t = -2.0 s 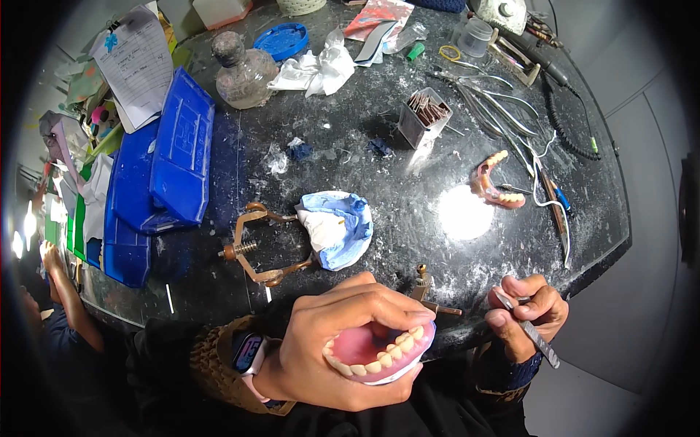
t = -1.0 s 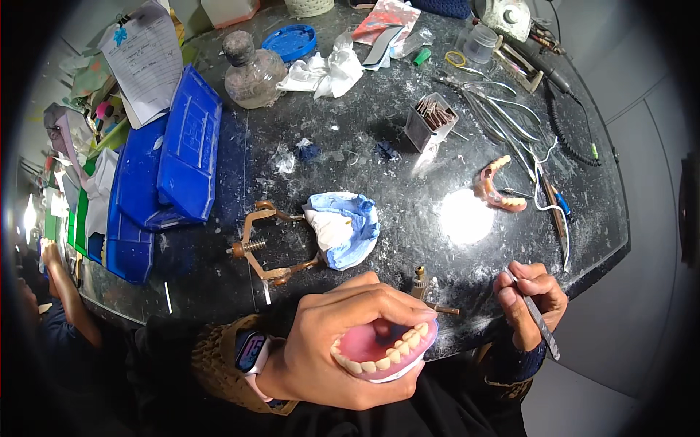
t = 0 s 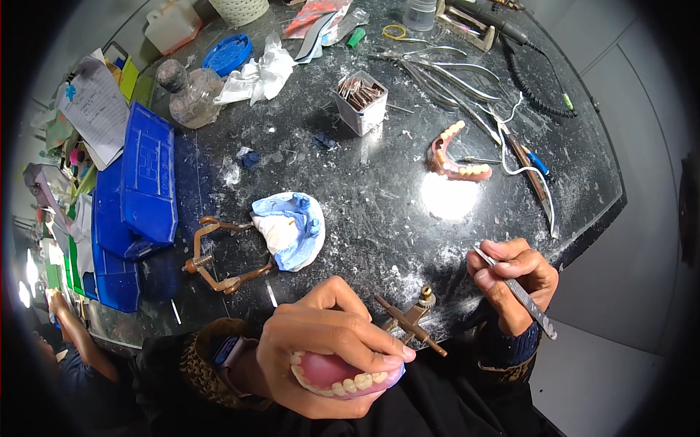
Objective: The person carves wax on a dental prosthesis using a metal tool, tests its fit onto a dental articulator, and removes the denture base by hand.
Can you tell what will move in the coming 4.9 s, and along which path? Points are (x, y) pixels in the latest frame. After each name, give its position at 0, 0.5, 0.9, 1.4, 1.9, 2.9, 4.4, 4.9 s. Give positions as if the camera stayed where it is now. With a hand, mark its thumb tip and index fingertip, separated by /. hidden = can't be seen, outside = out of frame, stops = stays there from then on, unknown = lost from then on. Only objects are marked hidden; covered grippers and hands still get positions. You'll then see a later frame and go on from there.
pink upper denture: (342, 375) (347, 380) (349, 391) (366, 370) (366, 379) (370, 352) hidden hidden
blue upper dental cast on brass articulator half: (399, 339) (395, 331) (371, 320) (355, 331) (362, 342) (384, 299) (379, 329) (361, 321)
flat metal carving scalpel: (518, 292) (524, 289) (496, 320) (449, 352) (433, 347) hidden (468, 241) (468, 241)
left hand: (375, 391)/(388, 370) (387, 385)/(401, 369) (374, 367)/(322, 380) (378, 395)/(350, 419) (372, 380)/(350, 399) (366, 373)/(370, 253) (358, 388)/(349, 298) (339, 362)/(321, 279)
right hand: (475, 275)/(492, 269) (481, 283)/(500, 266) (466, 312)/(449, 288) (390, 391)/(393, 336) (411, 365)/(390, 353) (426, 341)/(408, 334) (449, 354)/(383, 251) (434, 345)/(374, 257)

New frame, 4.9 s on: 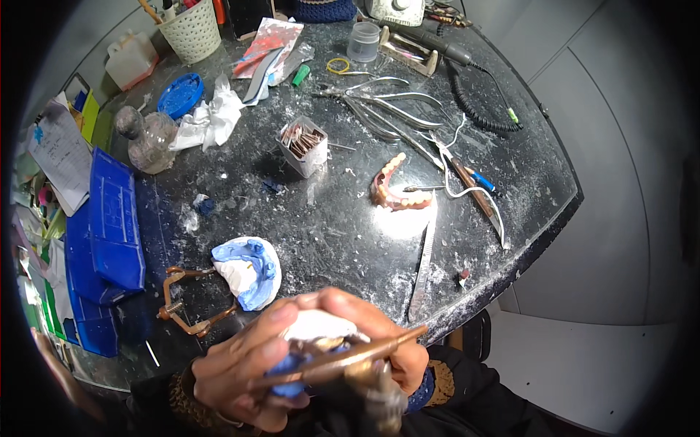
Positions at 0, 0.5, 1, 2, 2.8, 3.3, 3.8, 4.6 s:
pink upper denture: hidden hidden (443, 413) (419, 415) (421, 413) (429, 410) (439, 409) (488, 436)
blue upper dental cast on brass articulator half: (323, 352) (417, 388) (446, 393) (404, 419) (407, 421) (393, 426) (244, 425) (268, 335)
small dark blue wax piece: hidden hidden hidden hidden hidden (435, 400) (450, 398) (463, 417)
left hand: (310, 388)/(282, 318) (404, 431)/(389, 366) (442, 430)/(428, 388) (425, 433)/(396, 406) (417, 430)/(401, 405) outside/(391, 411) (231, 371)/(216, 380) outside
right hand: (388, 368)/(328, 295) (419, 393)/(418, 324) (466, 397)/(428, 346) (429, 415)/(420, 383) (416, 425)/(403, 395) (443, 409)/(422, 391) (462, 410)/(439, 372) (516, 420)/(456, 352)

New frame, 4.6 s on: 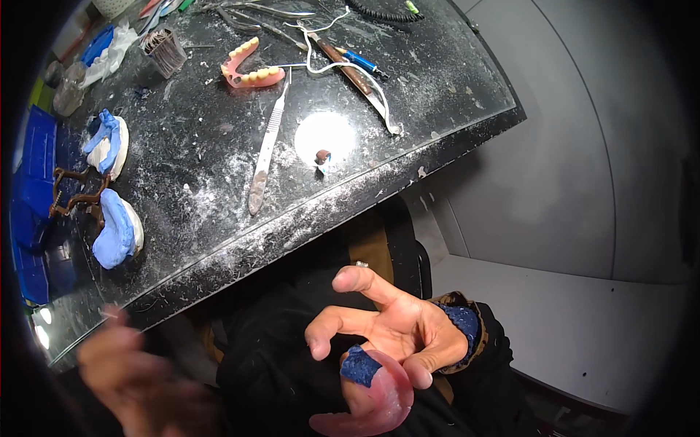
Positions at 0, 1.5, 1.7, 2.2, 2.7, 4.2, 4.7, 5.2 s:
pink upper denture: (377, 402) (387, 359) (381, 362) (358, 314) (308, 287) outside outside (122, 67)
small dark blue wax piece: (359, 366) (180, 161) (180, 161) (180, 161) (180, 161) (180, 161) (180, 161) hidden
left hand: (191, 396)/(169, 362) (310, 346)/(288, 268) (353, 377)/(345, 296) (337, 330)/(323, 257) (258, 317)/(228, 222) unknown
right hand: (426, 381)/(323, 262) (430, 331)/(335, 196) (414, 334)/(329, 194) (386, 267)/(318, 148) (399, 274)/(285, 187) outside outside outside/(84, 35)

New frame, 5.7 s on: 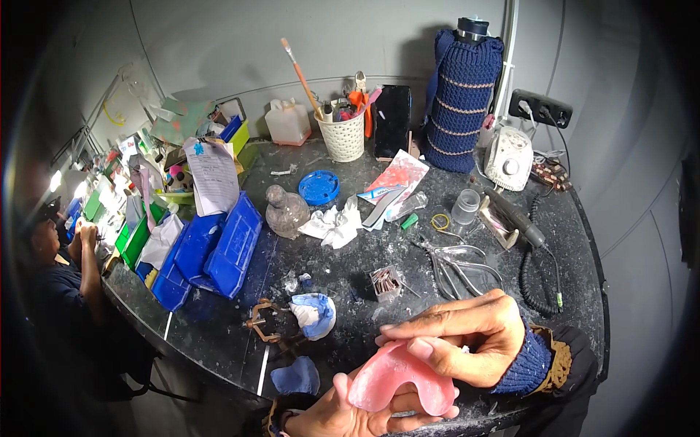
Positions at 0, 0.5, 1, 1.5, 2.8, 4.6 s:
pink upper denture: (401, 375) (402, 374) (398, 369) (394, 369) (393, 370) (389, 360)
left hand: (316, 363)/(413, 345) (340, 390)/(410, 341) (339, 380)/(414, 345) (316, 359)/(418, 344) (326, 354)/(406, 341) (336, 352)/(400, 330)
right hand: (421, 345)/(392, 331) (417, 346)/(387, 328) (411, 336)/(383, 325) (413, 333)/(385, 325) (410, 344)/(385, 326) (414, 333)/(380, 320)

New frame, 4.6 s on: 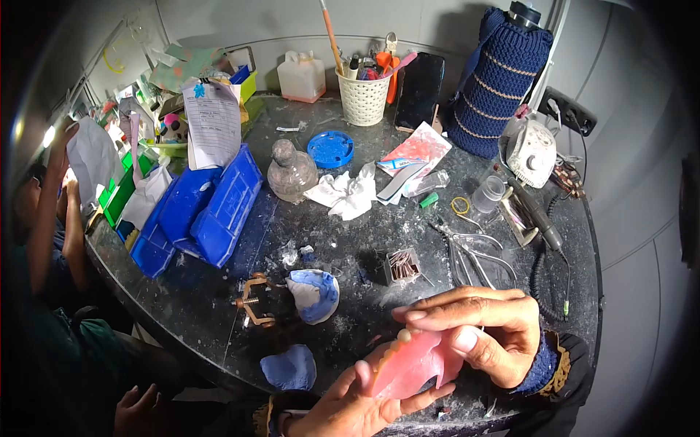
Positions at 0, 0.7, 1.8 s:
left hand: (346, 349)/(414, 324) (342, 350)/(413, 317) (339, 345)/(400, 315)

